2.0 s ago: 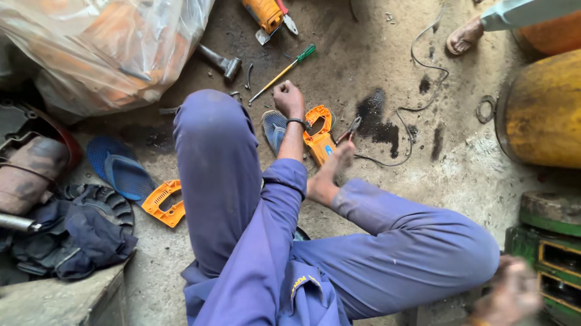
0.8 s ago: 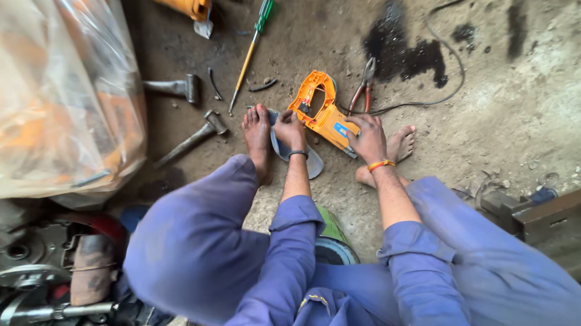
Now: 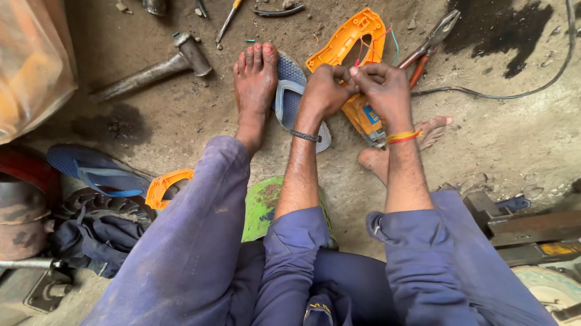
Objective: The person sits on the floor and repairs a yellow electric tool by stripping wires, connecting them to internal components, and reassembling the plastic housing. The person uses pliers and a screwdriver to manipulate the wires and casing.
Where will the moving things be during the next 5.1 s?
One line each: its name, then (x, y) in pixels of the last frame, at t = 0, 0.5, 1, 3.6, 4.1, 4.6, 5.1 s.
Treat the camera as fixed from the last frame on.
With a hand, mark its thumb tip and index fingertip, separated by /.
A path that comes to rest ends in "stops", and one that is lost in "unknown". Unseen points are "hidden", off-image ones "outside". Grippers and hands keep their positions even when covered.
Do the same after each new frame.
orange-yellow power tool with open handle housing: (356, 95) (356, 95) (356, 95) (347, 91) (344, 92) (347, 89) (359, 110)
small black trigger switch with red wires: (352, 77) (356, 74) (352, 70) hidden hidden (339, 75) (332, 70)
right hand: (356, 71)/(357, 72) (366, 76)/(363, 69) (366, 77)/(363, 66) (345, 79)/(355, 73) (343, 84)/(358, 78) (335, 82)/(349, 73) (325, 71)/(342, 62)

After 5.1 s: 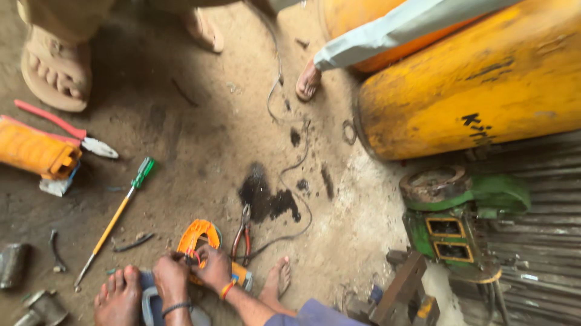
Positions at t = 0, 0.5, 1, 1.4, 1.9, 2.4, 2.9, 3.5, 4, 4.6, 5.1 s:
left hand: (186, 252)/(183, 248) (183, 248)/(182, 245) (191, 246)/(182, 247) (182, 243)/(174, 245) (138, 278)/(133, 259) (134, 281)/(129, 265) (133, 279)/(126, 263) (133, 283)/(128, 262) (136, 282)/(130, 264) (137, 285)/(131, 272) unknown
right hand: (181, 261)/(192, 250) (179, 256)/(191, 247) (182, 248)/(191, 243) (182, 241)/(188, 245) (185, 259)/(195, 249) (188, 260)/(196, 254) (186, 260)/(197, 254) (184, 260)/(192, 248) (189, 259)/(198, 253) (194, 259)/(200, 255) unknown

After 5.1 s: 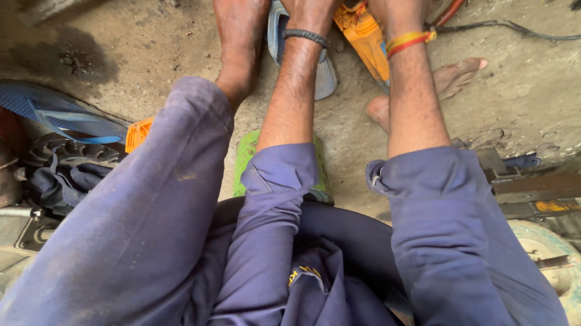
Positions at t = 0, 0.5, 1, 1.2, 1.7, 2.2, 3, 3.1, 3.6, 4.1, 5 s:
orange-yellow power tool with open handle housing: (361, 29) (361, 29) (361, 20) (361, 19) (355, 17) (356, 20) (354, 13) (353, 12) (350, 15) (348, 16) (352, 11)

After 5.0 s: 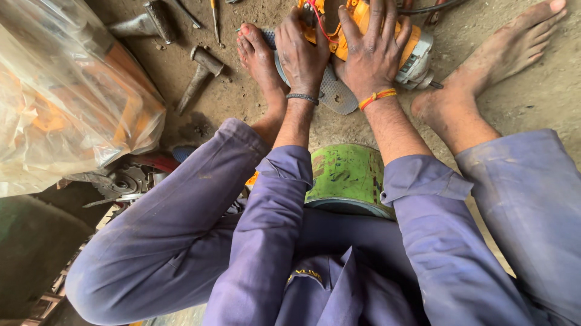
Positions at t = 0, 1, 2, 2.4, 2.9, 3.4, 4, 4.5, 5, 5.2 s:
orange-yellow power tool with open handle housing: (365, 29) (366, 42) (339, 23) stops
long black power cord: (430, 8) (430, 8) (430, 8) (430, 8) (430, 8) outside outside outside outside hidden
left hand: (320, 21)/(299, 11) (322, 28)/(305, 20) (290, 37)/(283, 20) (329, 50)/(316, 42) (296, 67)/(285, 59) (268, 38)/(269, 26) (299, 8)/outside (371, 41)/(375, 31) (302, 48)/(302, 39) (326, 49)/(327, 39)
right hand: (345, 55)/(345, 9) (342, 54)/(348, 11) (346, 47)/outside outside unknown

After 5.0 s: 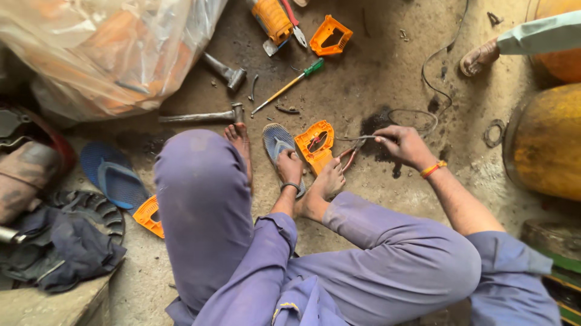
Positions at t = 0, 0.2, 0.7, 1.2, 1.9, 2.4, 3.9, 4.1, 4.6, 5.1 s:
long black power cord: (422, 112) (422, 101) (418, 83) (431, 83) (431, 86) (425, 82) (459, 86) stops
left hand: (294, 151)/(295, 148) (304, 159)/(304, 156) (340, 176)/(341, 159) (329, 211)/(323, 206) (327, 203)/(324, 193) (329, 203)/(323, 185) (336, 184)/(331, 179) (334, 183)/(328, 178) (339, 188)/(329, 183) (340, 192)/(328, 186)
right hand: (378, 140)/(376, 133) (385, 130)/(382, 123) (372, 116)/(366, 109) (381, 115)/(375, 109) (372, 120)/(366, 113) (363, 123)/(353, 117) (356, 118)/(361, 117) stops

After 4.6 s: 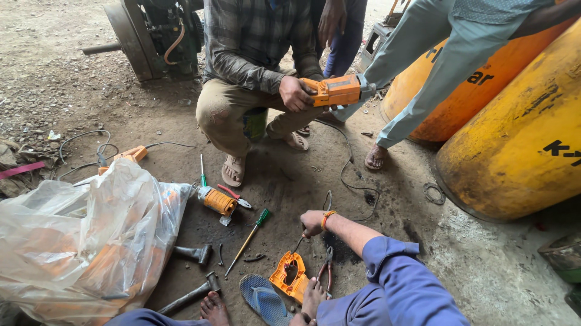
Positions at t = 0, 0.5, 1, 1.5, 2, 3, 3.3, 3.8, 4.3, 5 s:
left hand: (321, 308)/(312, 308) (324, 311)/(312, 311) (322, 315)/(315, 315) (320, 314)/(312, 315) (320, 316)/(313, 317) (324, 305)/(315, 312) (320, 310)/(313, 317) outside (318, 319)/(312, 322) (318, 319)/(312, 320)
right hand: (301, 240)/(306, 239) (302, 239)/(306, 237) (301, 239)/(306, 237) (303, 237)/(307, 235) (304, 238)/(309, 235) (304, 237)/(309, 235) (305, 242)/(310, 233) (307, 244)/(310, 239) (326, 247)/(323, 240) (321, 246)/(322, 235)

